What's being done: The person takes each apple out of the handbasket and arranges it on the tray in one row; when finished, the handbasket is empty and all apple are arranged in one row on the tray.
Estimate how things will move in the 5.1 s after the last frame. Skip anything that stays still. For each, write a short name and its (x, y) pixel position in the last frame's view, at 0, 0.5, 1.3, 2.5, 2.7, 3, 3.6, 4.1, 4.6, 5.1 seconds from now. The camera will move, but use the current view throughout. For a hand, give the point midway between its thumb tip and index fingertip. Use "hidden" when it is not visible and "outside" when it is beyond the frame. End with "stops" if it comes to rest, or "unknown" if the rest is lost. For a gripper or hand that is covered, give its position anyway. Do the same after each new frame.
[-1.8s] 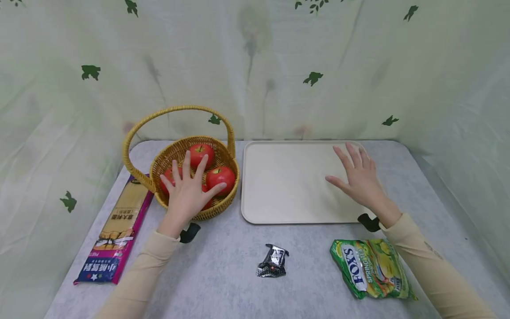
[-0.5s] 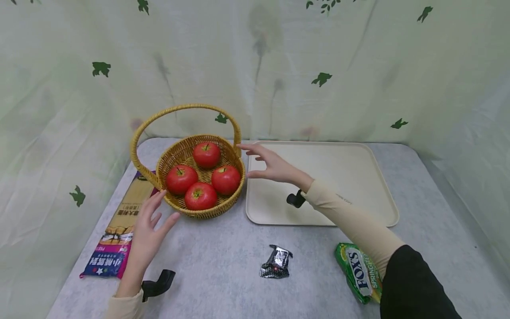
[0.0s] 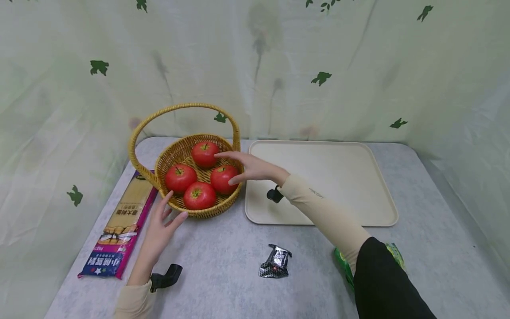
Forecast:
red apple: (224, 180) (224, 180) (219, 178) (270, 156) (274, 158) (274, 164) (266, 177) stops
right hand: (215, 169) (208, 180) (206, 180) (256, 154) (260, 157) (260, 165) (255, 179) (251, 167) (219, 171) (193, 188)

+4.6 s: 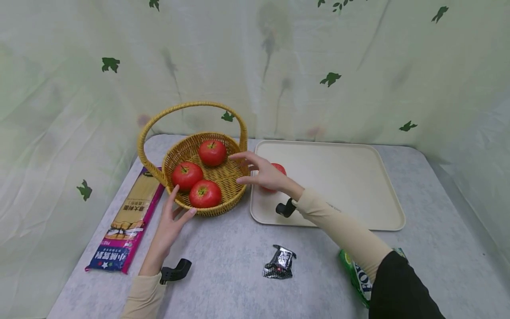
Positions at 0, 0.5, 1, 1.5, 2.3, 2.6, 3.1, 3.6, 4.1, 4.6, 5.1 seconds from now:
red apple: (206, 194) (206, 194) (206, 194) (205, 194) (229, 169) (253, 162) (293, 155) (310, 164) (305, 177) stops
right hand: (226, 170) (199, 186) (195, 196) (195, 195) (218, 168) (243, 159) (285, 153) (301, 161) (296, 175) (296, 175) (281, 164)

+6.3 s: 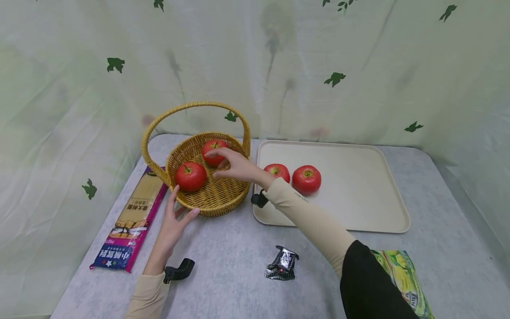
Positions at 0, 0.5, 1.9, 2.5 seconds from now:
right hand: (202, 166) (187, 168) (184, 175) unknown

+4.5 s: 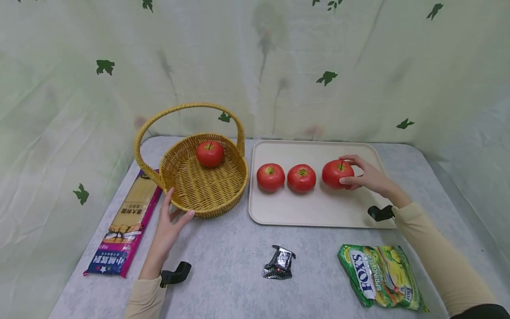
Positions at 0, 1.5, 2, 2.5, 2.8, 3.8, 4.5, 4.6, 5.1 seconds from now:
right hand: (332, 168) (286, 165) (236, 164) (208, 155) (202, 147) (199, 151) (195, 157) (194, 157) (201, 158)

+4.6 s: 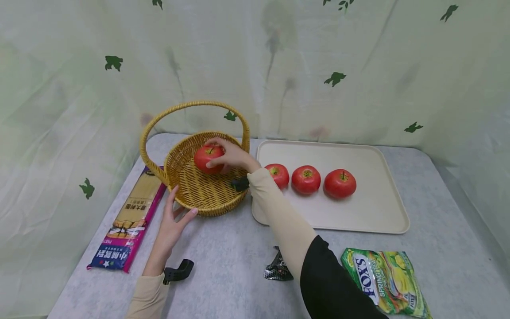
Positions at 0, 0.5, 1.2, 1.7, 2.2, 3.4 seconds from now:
red apple: (209, 159) (216, 159) (273, 156) (321, 155) (364, 160) (377, 187)
right hand: (199, 155) (206, 156) (265, 153) (314, 151) (358, 155) (371, 181)

